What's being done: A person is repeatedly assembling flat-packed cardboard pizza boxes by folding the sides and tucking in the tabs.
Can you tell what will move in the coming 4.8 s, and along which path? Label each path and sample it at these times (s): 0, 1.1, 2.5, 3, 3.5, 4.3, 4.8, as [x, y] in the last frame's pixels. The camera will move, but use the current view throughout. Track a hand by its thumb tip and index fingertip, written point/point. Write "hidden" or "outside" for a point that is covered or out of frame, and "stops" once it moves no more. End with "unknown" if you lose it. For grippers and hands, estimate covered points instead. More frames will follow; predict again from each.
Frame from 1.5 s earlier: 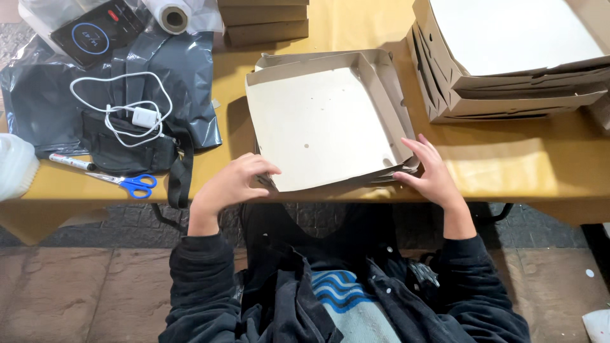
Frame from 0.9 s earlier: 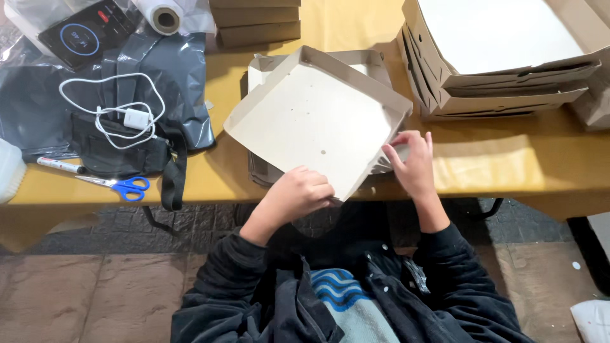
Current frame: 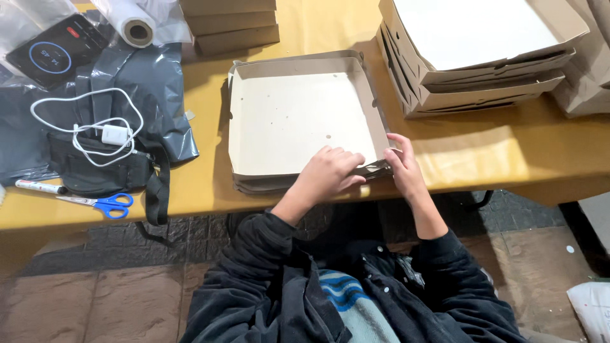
left hand: [361, 181]/[362, 159] [258, 164]/[266, 168] [275, 195]/[258, 162] [292, 185]/[290, 173] [363, 181]/[364, 175] [358, 185]/[359, 174] [360, 186]/[360, 174]
right hand: [385, 150]/[386, 133] [399, 154]/[393, 132] [379, 177]/[372, 159] [409, 152]/[407, 136] [495, 73]/[491, 61] [494, 50]/[486, 53] [480, 44]/[498, 20]

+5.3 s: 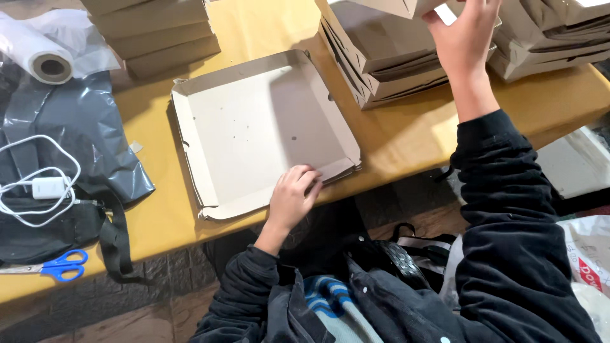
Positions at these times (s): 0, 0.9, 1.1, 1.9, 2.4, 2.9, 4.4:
cardboard pizza box tray: [405, 5] [285, 98] [276, 113] [263, 131] [260, 131] [261, 129] [253, 133]
left hand: [320, 184]/[319, 177] [252, 189]/[241, 181] [246, 197]/[241, 196] [295, 182]/[290, 180] [336, 162]/[339, 150] [332, 161]/[334, 148] [213, 187]/[213, 187]
right hand: [427, 10]/outside [361, 94]/[372, 94] [346, 117]/[357, 109] [343, 151]/[343, 131] [341, 153]/[342, 136] [350, 146]/[348, 134] [233, 203]/[228, 198]

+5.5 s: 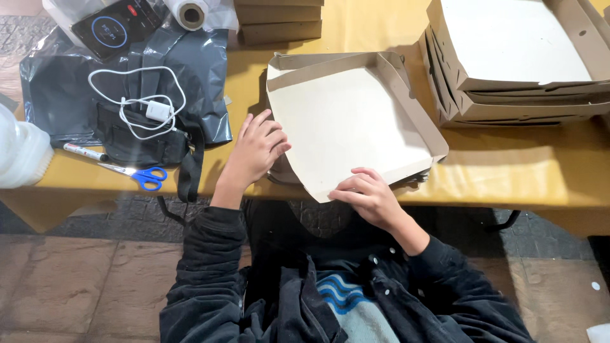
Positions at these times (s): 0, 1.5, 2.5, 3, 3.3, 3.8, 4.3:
cardboard pizza box tray: [353, 126] [347, 114] [335, 129] [340, 123] [336, 113] [340, 114] [341, 115]
left hand: [293, 145]/[280, 143] [288, 156]/[293, 160] [301, 197]/[302, 192] [355, 200]/[354, 194] [388, 184]/[382, 179] [361, 171]/[361, 158] [271, 152]/[277, 160]
right hand: [341, 193]/[332, 195] [425, 152]/[423, 131] [419, 152]/[427, 132] [409, 149]/[416, 126] [404, 162]/[412, 133] [415, 159]/[420, 130] [419, 147]/[422, 126]

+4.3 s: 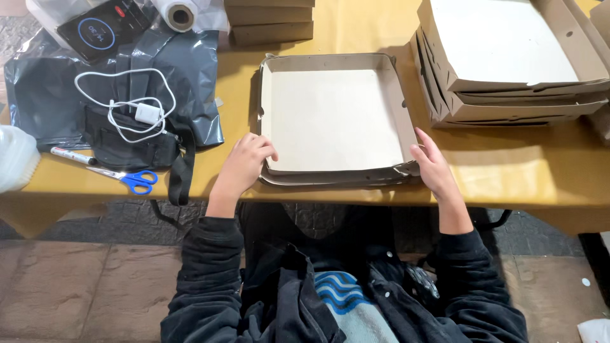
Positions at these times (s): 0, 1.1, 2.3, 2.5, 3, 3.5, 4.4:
cardboard pizza box tray: [510, 40] [510, 40] [510, 40] [510, 40] [510, 40] [522, 45] [378, 62]
left hand: [266, 154]/[272, 162] [280, 174]/[273, 159] [313, 179]/[312, 161] [348, 180]/[350, 170] [370, 189]/[366, 173] [365, 190]/[365, 175] [309, 152]/[304, 126]
right hand: [414, 148]/[416, 127] [416, 162]/[414, 143] [415, 167]/[419, 146] [436, 144]/[444, 125] [449, 87]/[470, 66] [461, 78]/[465, 72] [430, 138]/[427, 133]

